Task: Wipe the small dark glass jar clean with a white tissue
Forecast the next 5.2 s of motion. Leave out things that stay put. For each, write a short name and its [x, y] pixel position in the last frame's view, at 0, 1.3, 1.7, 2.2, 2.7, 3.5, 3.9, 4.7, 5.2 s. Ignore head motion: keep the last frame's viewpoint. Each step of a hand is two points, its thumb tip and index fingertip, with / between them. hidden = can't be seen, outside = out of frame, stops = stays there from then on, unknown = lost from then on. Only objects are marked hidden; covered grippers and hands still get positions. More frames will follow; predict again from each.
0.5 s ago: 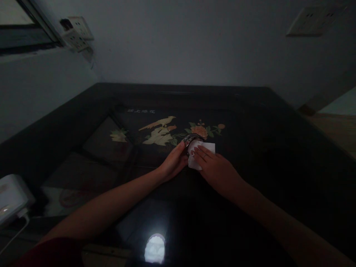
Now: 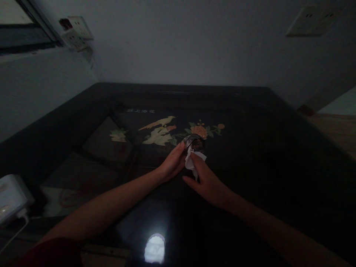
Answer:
white tissue: [194, 161] [193, 158] [199, 152] [193, 160] [198, 155] [195, 159] [198, 156] [195, 159] [200, 154]
right hand: [185, 176]/[184, 151] [187, 175]/[183, 153] [204, 161]/[191, 154] [184, 180]/[184, 151] [200, 166]/[189, 155] [187, 174]/[184, 152] [200, 167]/[187, 157] [186, 174]/[185, 151] [205, 164]/[191, 157]

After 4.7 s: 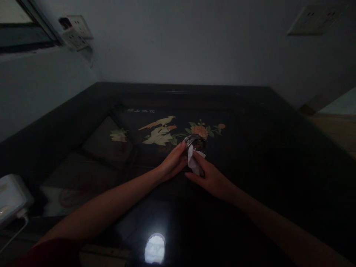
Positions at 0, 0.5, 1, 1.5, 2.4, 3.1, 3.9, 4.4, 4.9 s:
white tissue: [195, 159] [201, 154] [208, 153] [197, 157] [197, 157] [200, 155] [196, 158] [201, 155] [196, 161]
left hand: [187, 141]/[194, 141] [185, 142]/[195, 143] [197, 161]/[197, 151] [186, 142]/[199, 147] [189, 147]/[195, 144] [187, 144]/[194, 142] [189, 146]/[192, 143] stops
right hand: [186, 174]/[185, 151] [205, 164]/[191, 157] [201, 163]/[196, 158] [194, 169]/[186, 155] [196, 165]/[185, 152] [207, 162]/[193, 156] [195, 167]/[185, 152] [206, 163]/[194, 157] [193, 167]/[184, 153]

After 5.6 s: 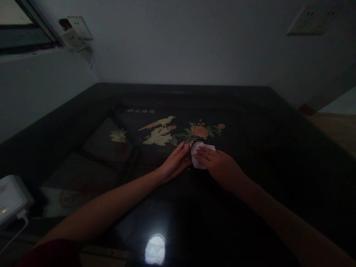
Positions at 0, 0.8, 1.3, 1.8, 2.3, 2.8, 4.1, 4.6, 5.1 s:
white tissue: [201, 155] [199, 158] [201, 154] [198, 162] [201, 153] [198, 160] [200, 161] [200, 155] [200, 153]
right hand: [206, 161]/[195, 156] [196, 167]/[188, 164] [206, 162]/[194, 156] [195, 165]/[187, 161] [205, 165]/[193, 156] [191, 177]/[185, 157] [192, 172]/[187, 159] [201, 167]/[192, 158] [204, 162]/[193, 157]

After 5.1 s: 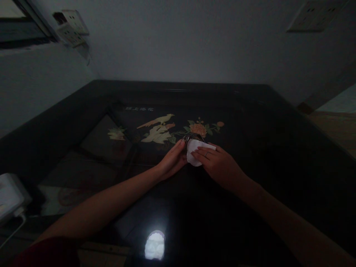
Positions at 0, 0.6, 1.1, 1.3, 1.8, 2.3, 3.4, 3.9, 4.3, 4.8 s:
right hand: [202, 159]/[191, 155] [198, 162]/[187, 154] [190, 165]/[185, 152] [188, 165]/[186, 149] [197, 160]/[192, 147] [196, 161]/[191, 155] [196, 159]/[193, 146] [194, 163]/[191, 155] [190, 166]/[186, 153] [197, 159]/[192, 145]

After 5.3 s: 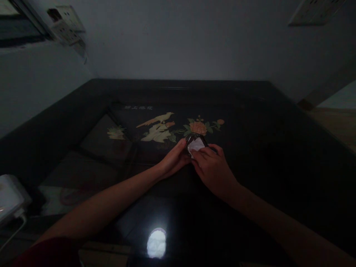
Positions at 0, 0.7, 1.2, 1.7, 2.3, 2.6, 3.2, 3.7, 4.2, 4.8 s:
right hand: [193, 159]/[190, 155] [192, 162]/[187, 151] [197, 160]/[193, 150] [194, 159]/[188, 146] [195, 160]/[189, 152] [198, 158]/[192, 146] [193, 163]/[187, 151] [197, 159]/[191, 151] [189, 168]/[186, 149] [197, 157]/[192, 152]

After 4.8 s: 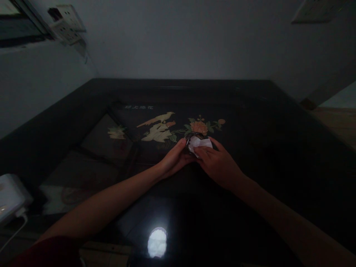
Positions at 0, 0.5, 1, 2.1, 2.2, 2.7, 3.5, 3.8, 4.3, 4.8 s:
right hand: [198, 157]/[193, 152] [196, 158]/[192, 154] [192, 162]/[187, 150] [192, 160]/[189, 155] [190, 163]/[187, 153] [195, 158]/[192, 144] [191, 164]/[186, 151] [194, 160]/[189, 147] [198, 157]/[193, 149] [190, 162]/[188, 148]

